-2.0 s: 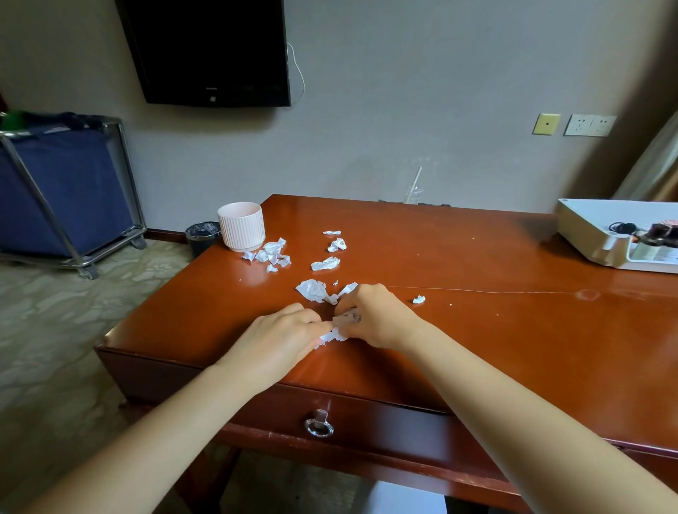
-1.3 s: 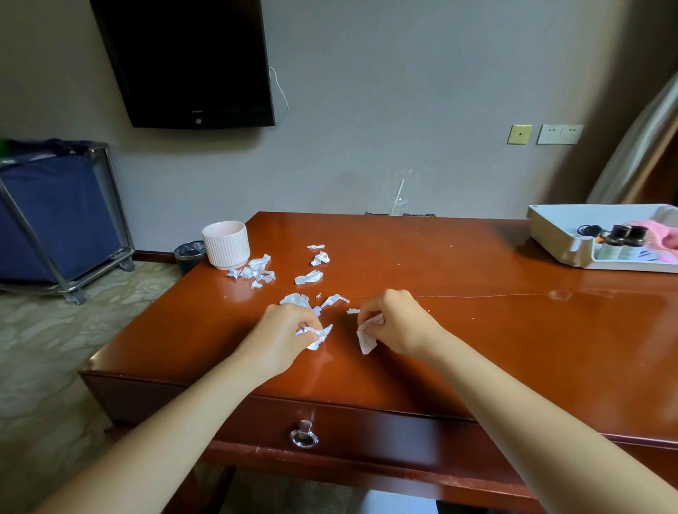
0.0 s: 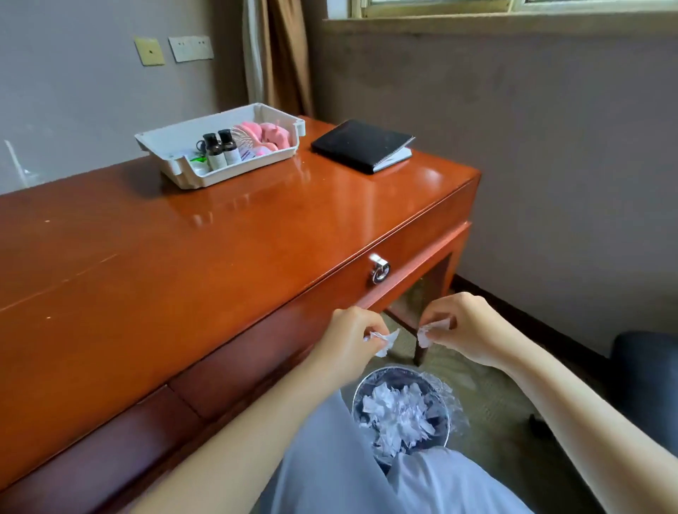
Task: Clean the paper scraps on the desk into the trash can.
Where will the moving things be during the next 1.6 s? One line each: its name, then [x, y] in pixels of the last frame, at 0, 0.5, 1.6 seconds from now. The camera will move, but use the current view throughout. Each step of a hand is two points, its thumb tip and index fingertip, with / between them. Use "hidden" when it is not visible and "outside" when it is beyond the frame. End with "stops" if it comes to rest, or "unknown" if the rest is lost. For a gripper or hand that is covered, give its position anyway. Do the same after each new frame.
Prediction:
crumpled white paper scrap: [386, 341] [407, 371] hidden
folded white paper scrap: [430, 332] [432, 374] hidden
left hand: [380, 335]/[389, 341] [401, 369]/[411, 374] [399, 341]/[403, 336]
right hand: [428, 330]/[421, 333] [433, 377]/[426, 378] [416, 322]/[409, 314]

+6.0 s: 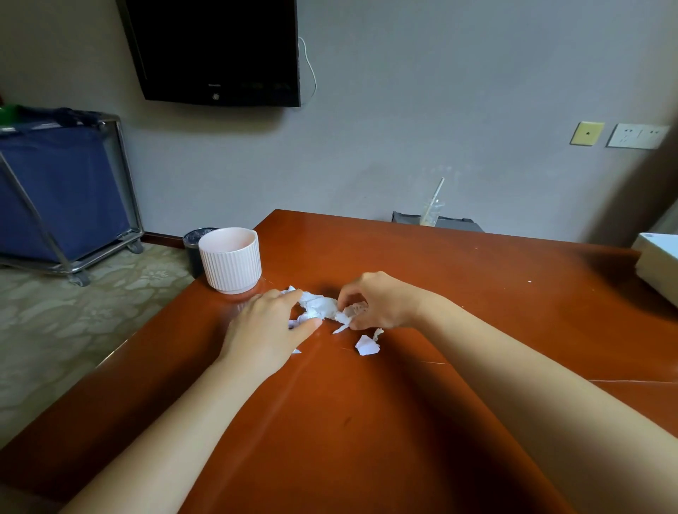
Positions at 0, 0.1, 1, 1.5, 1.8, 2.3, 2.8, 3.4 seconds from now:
bunch of crumpled white paper scraps: hidden [307, 313] [446, 312] outside hidden outside outside hidden
bunch of torn white paper scraps: [337, 312] [336, 311] [514, 299] outside hidden hidden outside hidden
right hand: [349, 322]/[337, 310] [348, 319]/[339, 313] [545, 286]/[537, 290] outside unknown

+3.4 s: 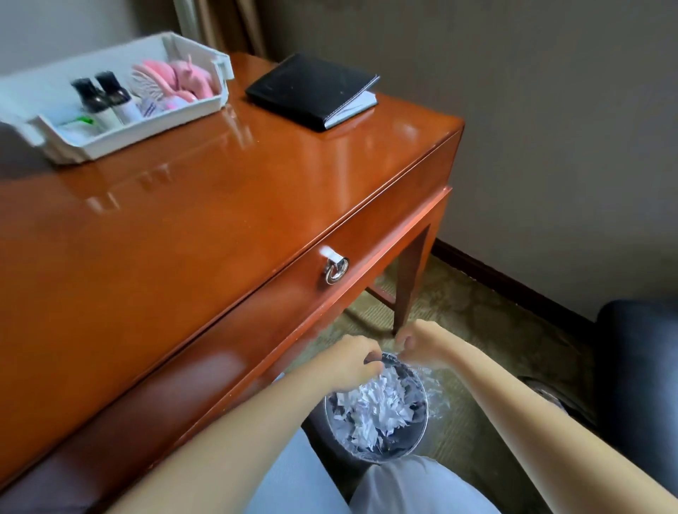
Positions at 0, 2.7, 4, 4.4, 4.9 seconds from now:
small bunch of white paper scraps: hidden outside outside outside [95, 312]
right hand: [399, 355]/[395, 343] outside outside outside [124, 295]/[146, 302]

